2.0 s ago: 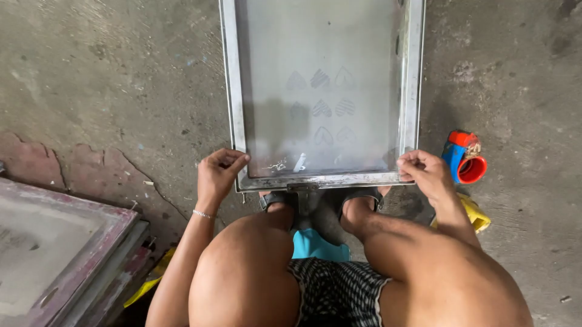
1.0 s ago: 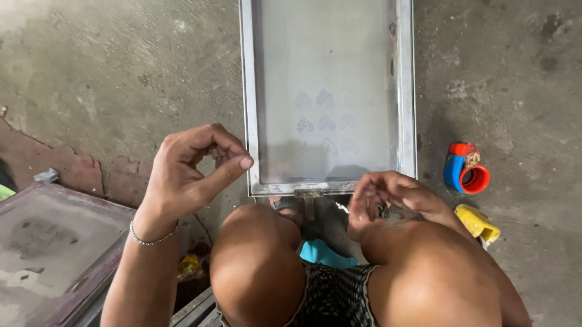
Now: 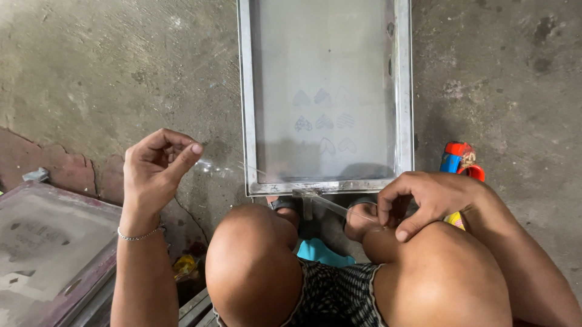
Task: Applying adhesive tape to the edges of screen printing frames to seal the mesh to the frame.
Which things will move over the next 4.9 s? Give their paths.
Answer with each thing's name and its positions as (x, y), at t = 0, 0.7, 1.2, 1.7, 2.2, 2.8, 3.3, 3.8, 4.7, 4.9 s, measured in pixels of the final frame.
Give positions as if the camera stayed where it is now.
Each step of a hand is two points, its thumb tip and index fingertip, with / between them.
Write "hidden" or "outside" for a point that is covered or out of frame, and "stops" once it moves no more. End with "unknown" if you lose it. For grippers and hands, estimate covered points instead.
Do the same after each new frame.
strip of clear tape: (291, 187) (316, 161) (320, 159) (299, 157) (310, 162) (323, 163) (322, 164) (325, 166) (322, 174) (322, 174)
left hand: (198, 147)/(193, 149) (243, 153)/(239, 154) (260, 155)/(257, 157) (268, 142)/(267, 140) (227, 145)/(223, 145) (263, 162)/(258, 161) (265, 171)/(260, 162) (265, 175)/(263, 169) (284, 199)/(286, 181) (284, 200)/(287, 181)
right hand: (397, 241)/(387, 224) (394, 165)/(397, 161) (386, 157)/(388, 153) (337, 194)/(333, 190) (393, 175)/(385, 177) (390, 167)/(395, 170) (390, 167)/(396, 168) (387, 170)/(397, 168) (358, 179)/(368, 183) (342, 176)/(350, 181)

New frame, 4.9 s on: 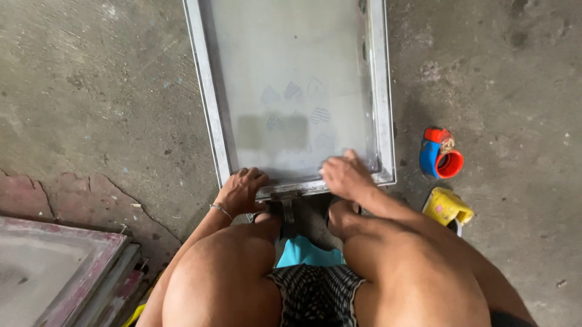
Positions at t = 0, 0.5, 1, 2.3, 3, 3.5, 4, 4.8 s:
aluminum screen printing frame with heart pattern: (293, 84) (293, 84) (291, 71) (249, 62) (278, 98) (287, 104) (292, 94) (292, 94)
red and blue packing tape dispenser: (440, 153) (440, 153) (440, 153) (440, 153) (438, 144) (470, 145) (354, 164) (317, 165)
left hand: (263, 205)/(264, 185) (264, 205)/(263, 185) (214, 121)/(216, 137) (221, 160)/(221, 158) (266, 178)/(275, 187) (254, 198)/(265, 193) (329, 197)/(331, 155) (196, 152)/(193, 154)
right hand: (321, 175)/(330, 179) (320, 175)/(334, 172) (390, 144)/(396, 148) (394, 78)/(398, 101) (426, 156)/(449, 163) (452, 155)/(458, 171) (330, 196)/(337, 175) (317, 184)/(323, 171)

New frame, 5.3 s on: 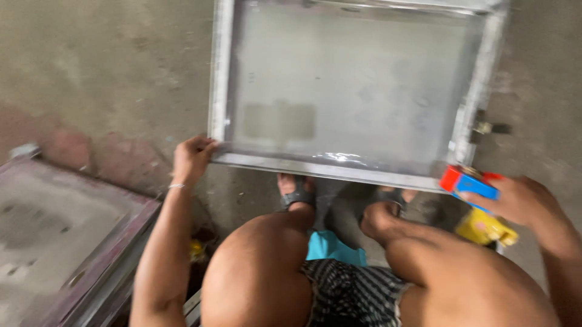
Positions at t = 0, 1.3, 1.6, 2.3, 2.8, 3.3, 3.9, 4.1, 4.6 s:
red and blue packing tape dispenser: (470, 185) (508, 182) stops
long strip of clear tape: (332, 158) outside outside (342, 148) (340, 149) (336, 147) (337, 147) (337, 147) (347, 156)
right hand: (465, 196)/(489, 204) (439, 254)/(403, 200) (438, 236)/(439, 233) (467, 158)/(469, 160) (445, 155)/(449, 156) (442, 158)/(454, 157) (440, 162)/(451, 160) (438, 162)/(449, 159) (355, 159)/(351, 156)

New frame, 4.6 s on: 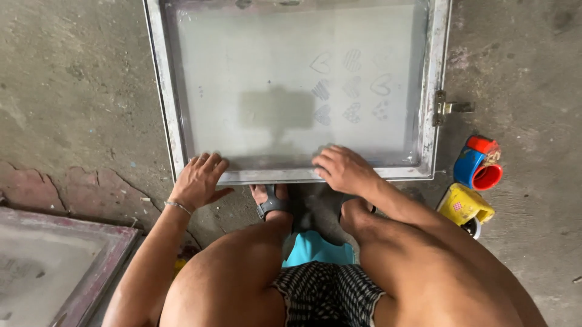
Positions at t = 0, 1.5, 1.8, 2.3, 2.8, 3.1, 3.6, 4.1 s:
aluminum screen printing frame with heart pattern: (300, 85) (300, 85) (300, 85) (300, 85) (308, 92) (328, 36) outside hidden
left hand: (231, 189)/(225, 167) (297, 200)/(299, 178) (242, 188)/(228, 172) (252, 167)/(237, 145) (162, 154)/(177, 166) (127, 180)/(150, 170) outside/(47, 241) (120, 203)/(164, 209)
right hand: (318, 169)/(315, 165) (310, 187)/(322, 176) (379, 173)/(390, 174) (368, 163)/(384, 169) (444, 138)/(446, 148) (545, 142)/(521, 146) unknown

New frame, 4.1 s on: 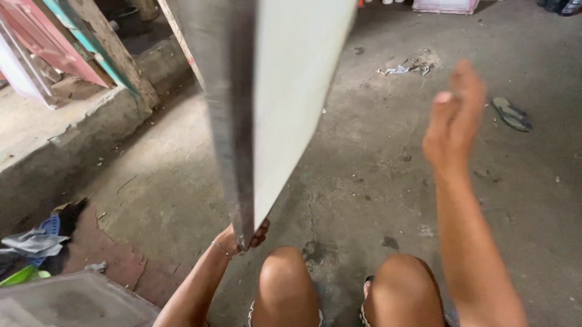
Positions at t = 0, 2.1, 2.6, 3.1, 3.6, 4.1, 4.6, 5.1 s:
aluminum screen printing frame with heart pattern: (268, 91) hidden (264, 106) (121, 95) outside outside outside outside
right hand: (450, 98)/(467, 70) outside unknown

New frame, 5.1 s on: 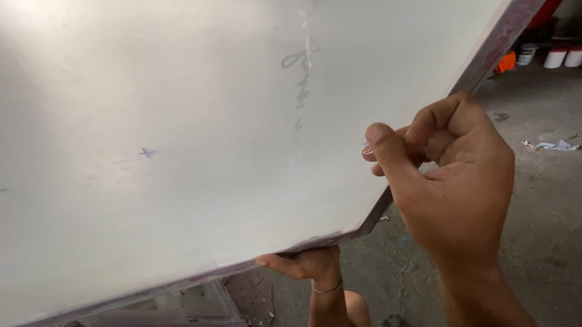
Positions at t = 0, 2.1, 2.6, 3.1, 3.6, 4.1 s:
aluminum screen printing frame with heart pattern: (205, 141) (221, 110) (231, 120) (249, 117) (238, 118) (241, 119)
left hand: (258, 261)/(255, 210) (254, 247)/(277, 198) (262, 243)/(283, 193) (272, 239)/(290, 190) (268, 240)/(284, 190) (268, 241)/(280, 192)

